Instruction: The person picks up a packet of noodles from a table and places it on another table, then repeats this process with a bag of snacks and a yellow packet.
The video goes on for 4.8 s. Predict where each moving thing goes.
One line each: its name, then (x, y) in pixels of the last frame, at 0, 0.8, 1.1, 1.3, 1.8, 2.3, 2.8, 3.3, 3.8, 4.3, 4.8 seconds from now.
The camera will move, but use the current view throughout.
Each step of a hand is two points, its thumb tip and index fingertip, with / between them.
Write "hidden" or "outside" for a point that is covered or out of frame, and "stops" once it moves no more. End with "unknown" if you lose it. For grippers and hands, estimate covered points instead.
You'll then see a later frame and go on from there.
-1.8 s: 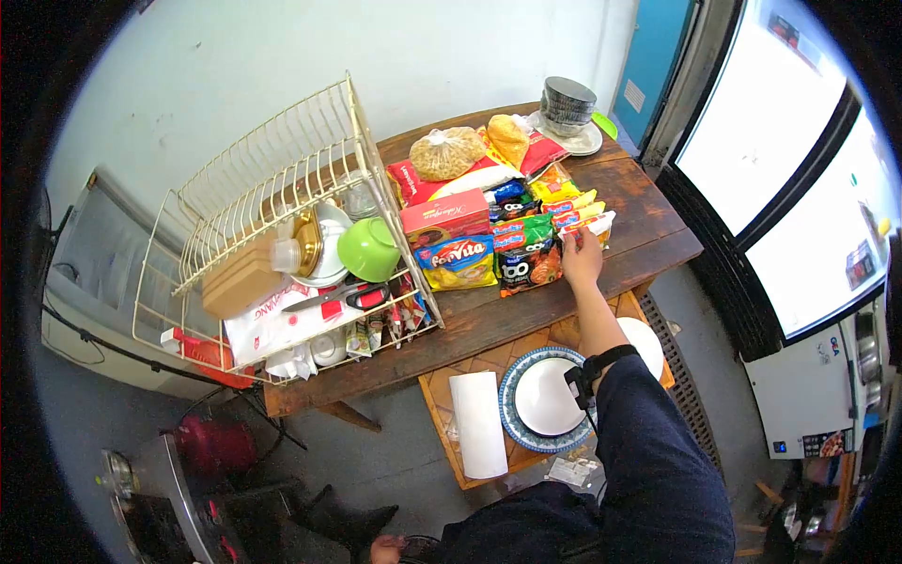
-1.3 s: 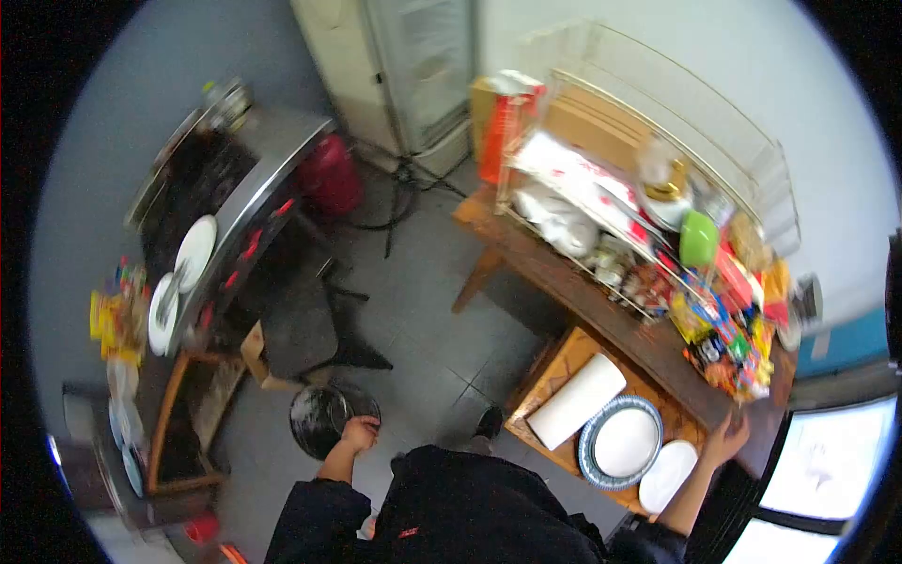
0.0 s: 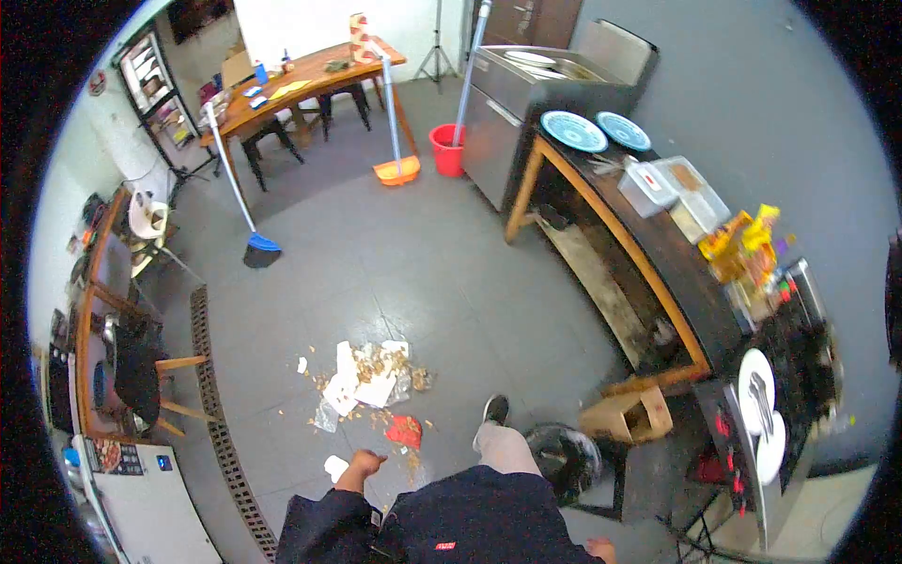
yellow packet: (283, 92) (283, 92) (283, 92) (283, 92) (283, 92) (283, 92) (282, 90) (289, 104) (292, 65) (278, 81) (256, 128)
left hand: (385, 460)/(382, 459) (387, 364)/(385, 371) (356, 317)/(356, 317) (333, 233)/(329, 239) (305, 222)/(306, 227) (281, 139)/(277, 146) (274, 80)/(271, 79) (283, 84)/(287, 82) (279, 57)/(281, 54) (277, 70)/(268, 64) (260, 114)/(257, 119)
right hand: (585, 532)/(589, 530) (556, 247)/(560, 243) (501, 196)/(506, 197) (478, 172)/(481, 174) (443, 157)/(445, 158) (334, 81)/(334, 82) (305, 72)/(307, 72) (310, 68)/(313, 68) (301, 55)/(300, 58) (284, 62)/(287, 60) (266, 103)/(266, 101)

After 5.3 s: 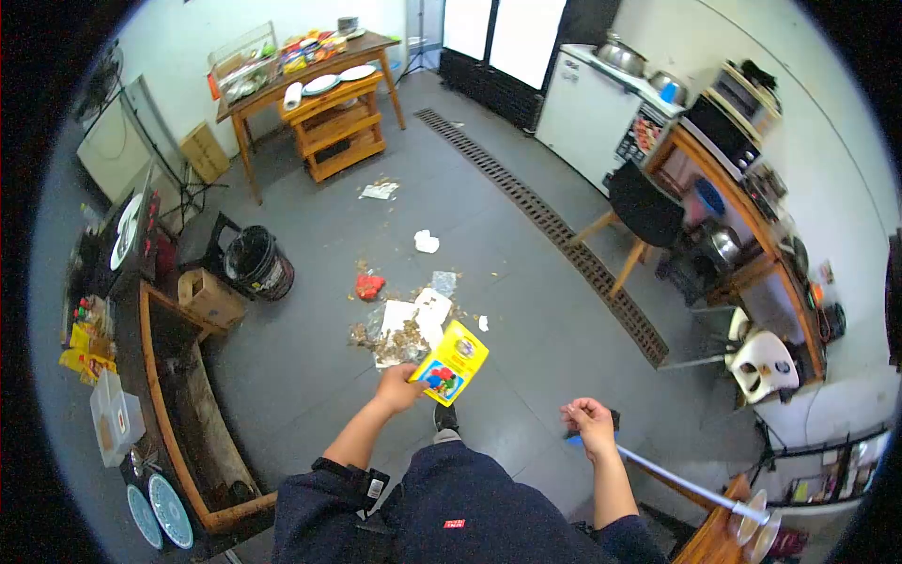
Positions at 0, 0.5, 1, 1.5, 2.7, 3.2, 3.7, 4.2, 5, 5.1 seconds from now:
yellow packet: (450, 362) (456, 291) (507, 157) (451, 120) (325, 46) (330, 45) (329, 43) (329, 43) hidden hidden
left hand: (428, 385)/(427, 379) (426, 295)/(427, 291) (386, 253)/(382, 257) (368, 260)/(367, 268) (260, 167)/(259, 170) (244, 154)/(246, 158) (246, 139)/(247, 145) (245, 141)/(244, 149) (337, 199)/(338, 207) (345, 201)/(350, 208)
right hand: (567, 409)/(571, 405) (486, 278)/(483, 279) (516, 155)/(513, 156) (460, 114)/(459, 114) (333, 42)/(335, 42) (338, 39)/(339, 39) (337, 44)/(345, 37) (315, 43)/(320, 34) (250, 148)/(247, 153) (249, 159)/(247, 164)

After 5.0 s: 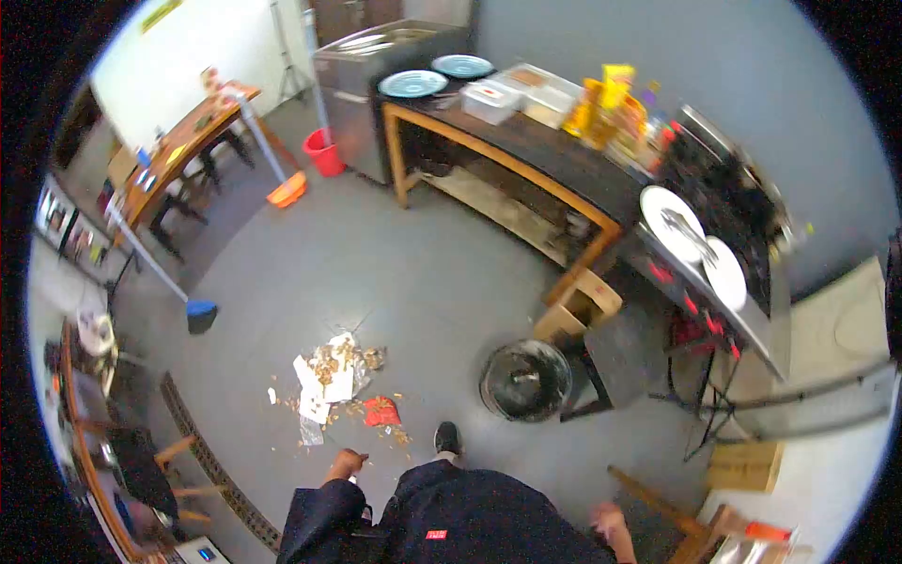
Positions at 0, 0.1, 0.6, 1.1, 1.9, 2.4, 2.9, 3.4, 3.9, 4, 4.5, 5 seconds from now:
yellow packet: (176, 152) (176, 152) (176, 152) (176, 152) (176, 152) (176, 152) (176, 152) (173, 156) (175, 158) (174, 158) (156, 199) (137, 263)
left hand: (363, 461)/(366, 455) (351, 459)/(349, 455) (338, 386)/(334, 396) (326, 332)/(326, 347) (244, 258)/(244, 272) (205, 234)/(206, 242) (168, 206)/(166, 213) (149, 200)/(147, 205) (144, 212)/(142, 219) (146, 209)/(144, 217) (166, 221)/(166, 232) (147, 250)/(147, 259)
right hand: (597, 510)/(601, 502) (588, 494)/(591, 487) (522, 321)/(523, 319) (463, 197)/(465, 198) (333, 162)/(340, 162) (274, 143)/(278, 143) (184, 146)/(186, 145) (168, 158)/(172, 150) (174, 157)/(177, 152) (175, 155)/(177, 150) (176, 150)/(176, 149) (135, 248)/(135, 251)

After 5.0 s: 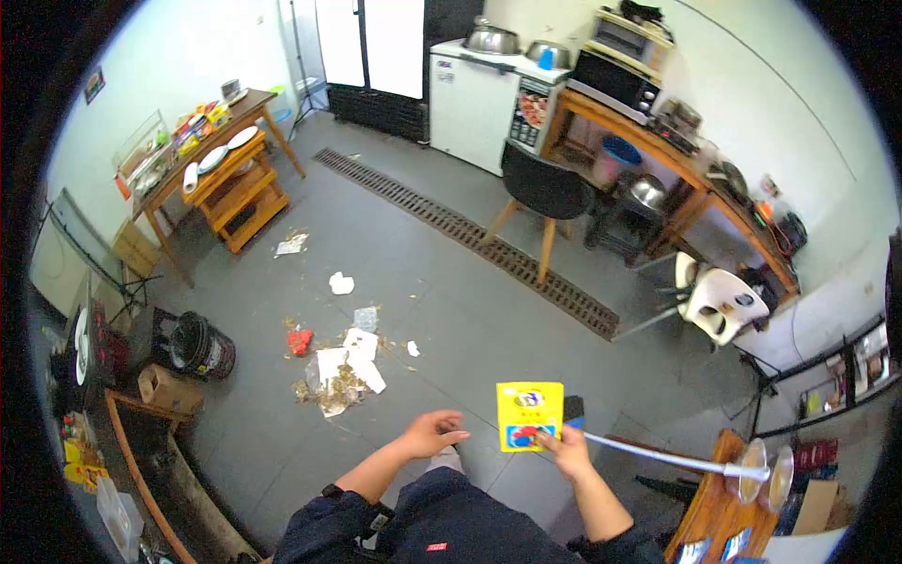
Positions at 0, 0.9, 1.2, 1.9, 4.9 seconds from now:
yellow packet: (530, 416) (476, 191) (476, 171) (358, 134) hidden
left hand: (462, 436)/(462, 420) (453, 208)/(445, 204) (390, 246)/(375, 255) (304, 247)/(303, 256) unknown
right hand: (540, 439)/(539, 434) (490, 191)/(488, 192) (489, 173)/(488, 174) (368, 133)/(369, 134) unknown

